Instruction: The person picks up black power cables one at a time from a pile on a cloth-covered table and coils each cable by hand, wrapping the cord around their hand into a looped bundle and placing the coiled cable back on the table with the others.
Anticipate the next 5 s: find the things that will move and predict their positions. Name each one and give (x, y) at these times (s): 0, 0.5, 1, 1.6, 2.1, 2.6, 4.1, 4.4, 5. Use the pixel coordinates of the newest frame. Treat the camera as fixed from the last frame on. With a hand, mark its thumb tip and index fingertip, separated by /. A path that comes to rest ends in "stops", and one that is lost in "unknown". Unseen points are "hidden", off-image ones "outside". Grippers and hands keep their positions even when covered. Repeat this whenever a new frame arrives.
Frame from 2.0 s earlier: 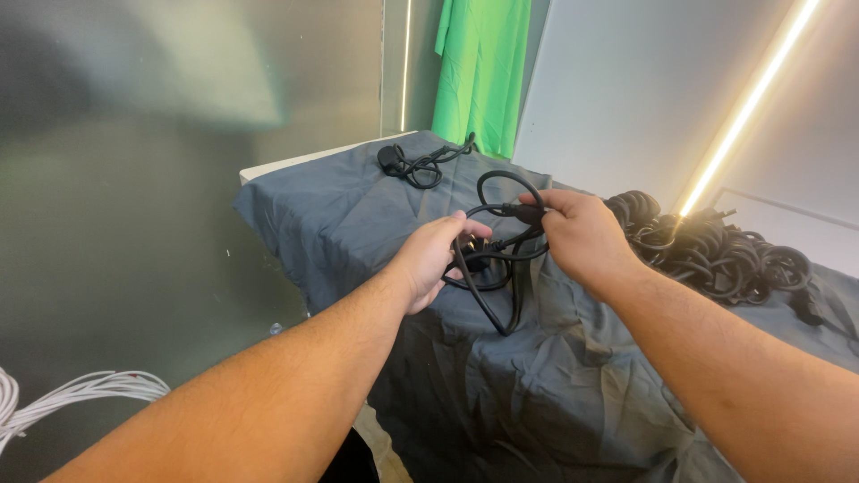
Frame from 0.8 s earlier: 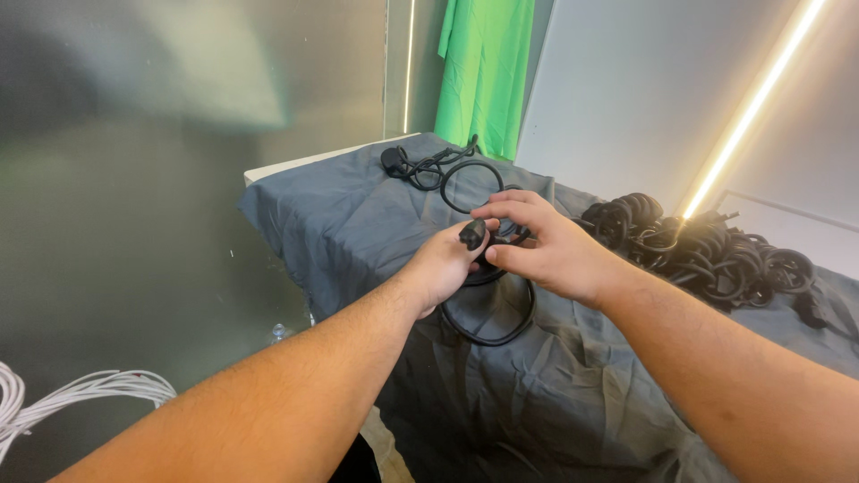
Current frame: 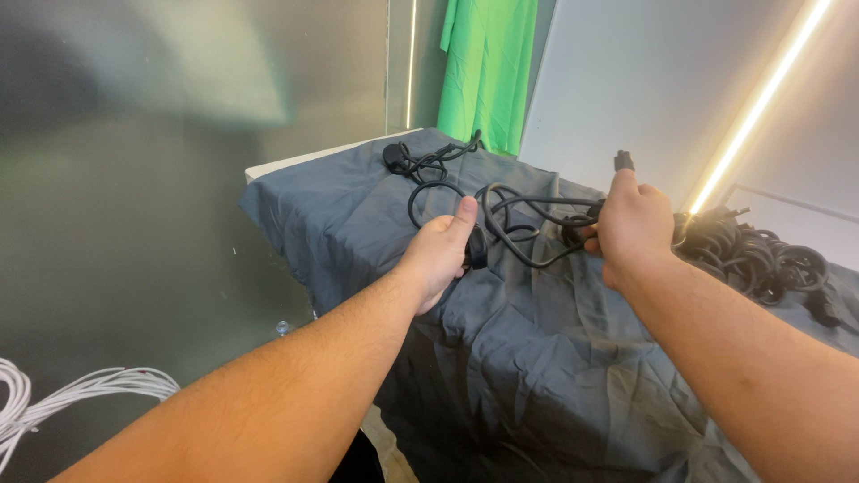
black power cable: (507, 225) (506, 196) (501, 242) (519, 258) (506, 238) (486, 247) (476, 241) (497, 249) (496, 234)
left hand: (474, 198)/(480, 236) (469, 226)/(486, 215) (470, 214)/(472, 231) (494, 236)/(483, 244) (497, 221)/(482, 232) (479, 217)/(483, 228) (464, 219)/(473, 223) (468, 220)/(474, 223) (464, 207)/(479, 231)
right hand: (628, 170)/(603, 196) (638, 167)/(638, 157) (573, 245)/(557, 238) (540, 281)/(559, 259) (541, 200)/(548, 197) (515, 231)/(507, 248) (487, 241)/(482, 225) (571, 213)/(581, 202) (504, 249)/(494, 241)

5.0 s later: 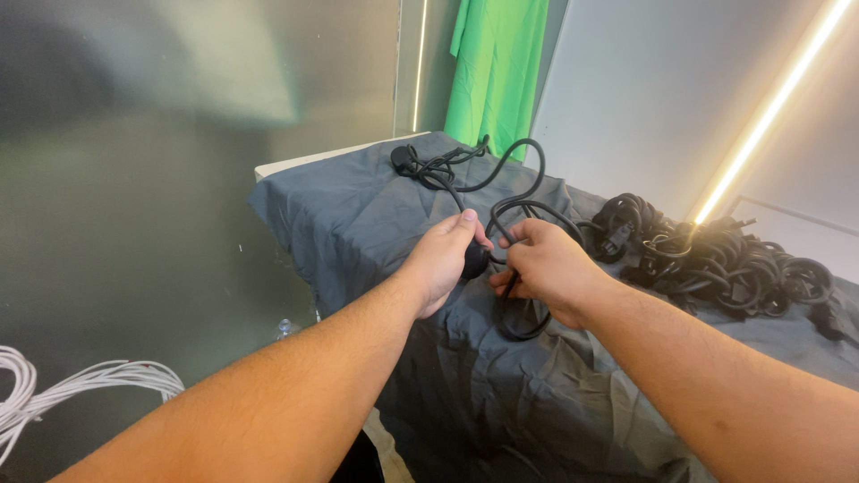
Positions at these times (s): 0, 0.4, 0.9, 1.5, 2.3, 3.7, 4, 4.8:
black power cable: (502, 239) (508, 235) (535, 234) (530, 266) (532, 247) (533, 250) (539, 245) (524, 258)
left hand: (470, 211)/(485, 236) (472, 225)/(483, 234) (464, 210)/(464, 245) (480, 220)/(476, 254) (504, 247)/(504, 273) (494, 213)/(506, 227) (485, 216)/(498, 227) (504, 236)/(500, 249)
right hand: (510, 254)/(499, 246) (539, 238)/(527, 253) (538, 256)/(535, 262) (553, 192)/(563, 229) (554, 243)/(528, 204) (564, 255)/(525, 226) (561, 246)/(538, 238) (548, 287)/(547, 292)

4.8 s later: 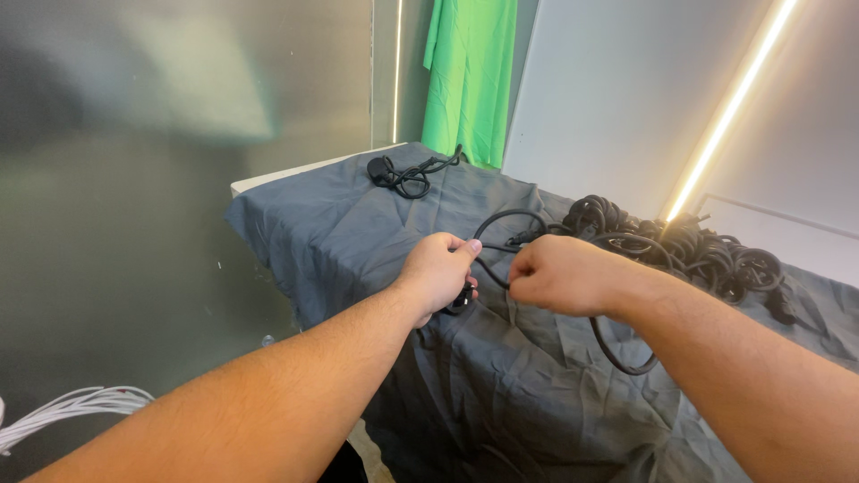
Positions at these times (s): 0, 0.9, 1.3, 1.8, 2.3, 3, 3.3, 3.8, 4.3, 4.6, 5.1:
black power cable: (499, 263) (521, 268) (513, 264) (512, 263) (516, 256) (510, 268) (525, 282) (520, 275) (510, 257) (493, 259) (492, 281)
left hand: (479, 242)/(477, 255) (496, 280)/(493, 286) (486, 270)/(494, 266) (463, 238)/(474, 241) (462, 229)/(468, 252) (482, 230)/(477, 255) (520, 282)/(480, 262) (498, 273)/(498, 280) (466, 234)/(485, 234) (455, 224)/(464, 242) (512, 275)/(481, 253)
right hand: (523, 291)/(523, 295) (534, 245)/(524, 243) (528, 268)/(523, 274) (530, 261)/(526, 297) (548, 268)/(538, 263) (511, 230)/(517, 255) (495, 242)/(490, 270) (536, 237)/(526, 239) (531, 258)/(525, 257) (545, 275)/(556, 287) (490, 258)/(503, 263)

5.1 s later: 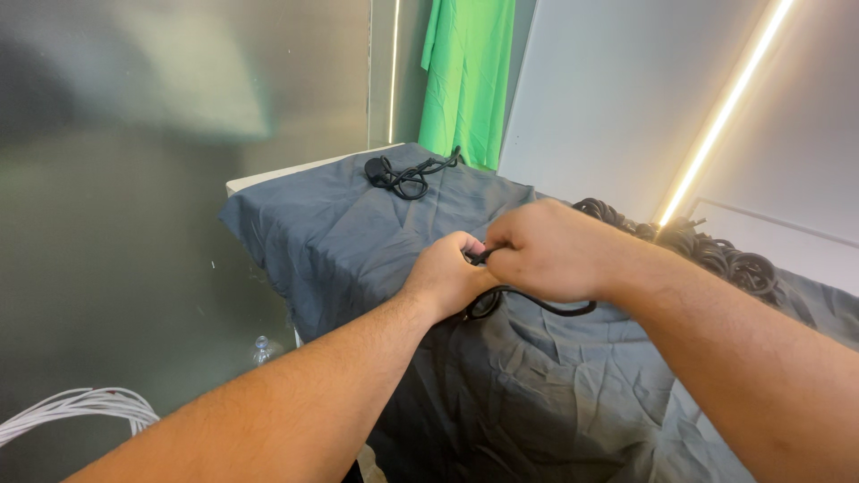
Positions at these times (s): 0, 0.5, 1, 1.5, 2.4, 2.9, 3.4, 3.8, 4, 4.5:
black power cable: (490, 282) (513, 269) (489, 257) (484, 260) (505, 271) (485, 250) (490, 258) (503, 254) (508, 265) (487, 249)
left hand: (510, 277)/(479, 255) (493, 274)/(480, 283) (464, 231)/(479, 230) (463, 231)/(469, 239) (491, 272)/(491, 276) (469, 230)/(473, 232) (515, 277)/(489, 264) (499, 267)/(489, 274) (503, 267)/(501, 276) (473, 227)/(483, 228)
right hand: (489, 260)/(502, 264) (554, 214)/(535, 216) (540, 270)/(530, 264) (513, 260)/(514, 251) (544, 236)/(528, 231) (545, 300)/(534, 281) (508, 274)/(527, 275) (525, 228)/(516, 217) (527, 203)/(511, 213) (543, 296)/(538, 271)

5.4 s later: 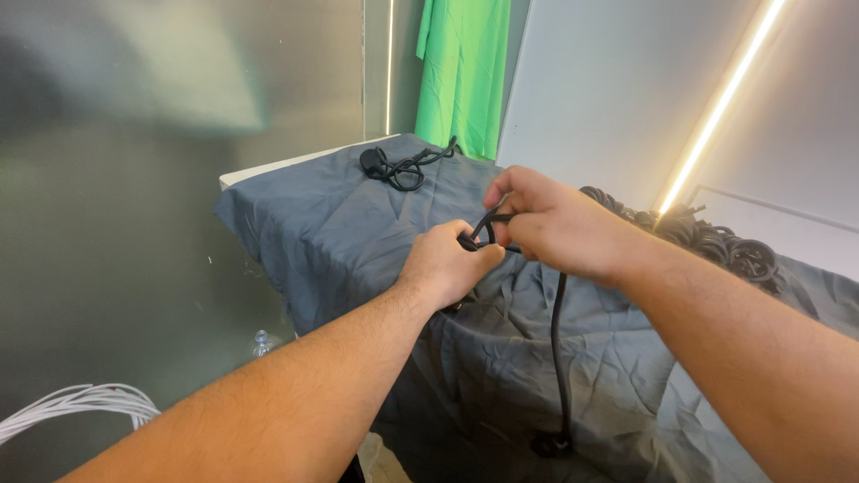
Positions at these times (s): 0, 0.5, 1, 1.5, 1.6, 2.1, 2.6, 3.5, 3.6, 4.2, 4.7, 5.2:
black power cable: (486, 241) (503, 253) (492, 245) (486, 241) (484, 247) (500, 241) (499, 246) (488, 244) (489, 244) (500, 240) (493, 242) (504, 257)
left hand: (500, 254)/(476, 253) (498, 240)/(497, 259) (478, 228)/(494, 229) (500, 258)/(478, 238) (512, 270)/(482, 240) (504, 256)/(497, 258) (493, 242)/(499, 227) (515, 268)/(495, 246) (508, 266)/(490, 250) (504, 256)/(505, 223) (498, 238)/(492, 233) (529, 285)/(509, 252)
right hand: (508, 228)/(483, 207) (532, 228)/(515, 209) (544, 299)/(524, 273) (548, 255)/(548, 254) (525, 223)/(522, 224) (549, 195)/(532, 195) (545, 251)/(514, 244) (491, 233)/(472, 244) (497, 216)/(486, 222) (531, 225)/(541, 230) (516, 261)/(523, 256) (511, 220)/(523, 199)

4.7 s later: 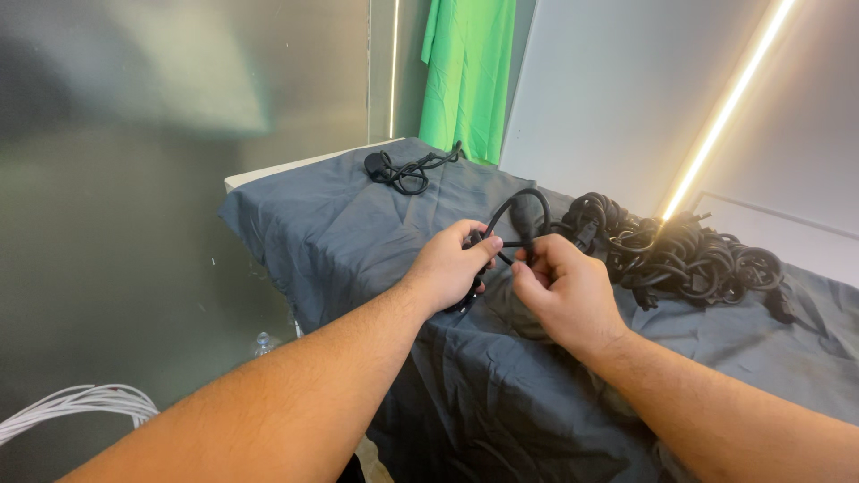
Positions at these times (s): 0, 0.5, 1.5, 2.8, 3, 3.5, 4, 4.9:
black power cable: (494, 246) (504, 261) (502, 250) (498, 245) (496, 243) (512, 229) (596, 178) (641, 218)
left hand: (498, 242)/(493, 237) (528, 289)/(509, 255) (497, 253)/(496, 246) (499, 276)/(492, 270) (495, 262)/(489, 263) (496, 261)/(492, 272) (533, 255)/(507, 248) (467, 238)/(463, 226)
right hand: (516, 265)/(523, 260) (511, 224)/(523, 204) (542, 234)/(538, 248) (512, 271)/(506, 253) (507, 283)/(510, 260) (510, 291)/(522, 258) (566, 250)/(598, 238) (503, 267)/(495, 261)

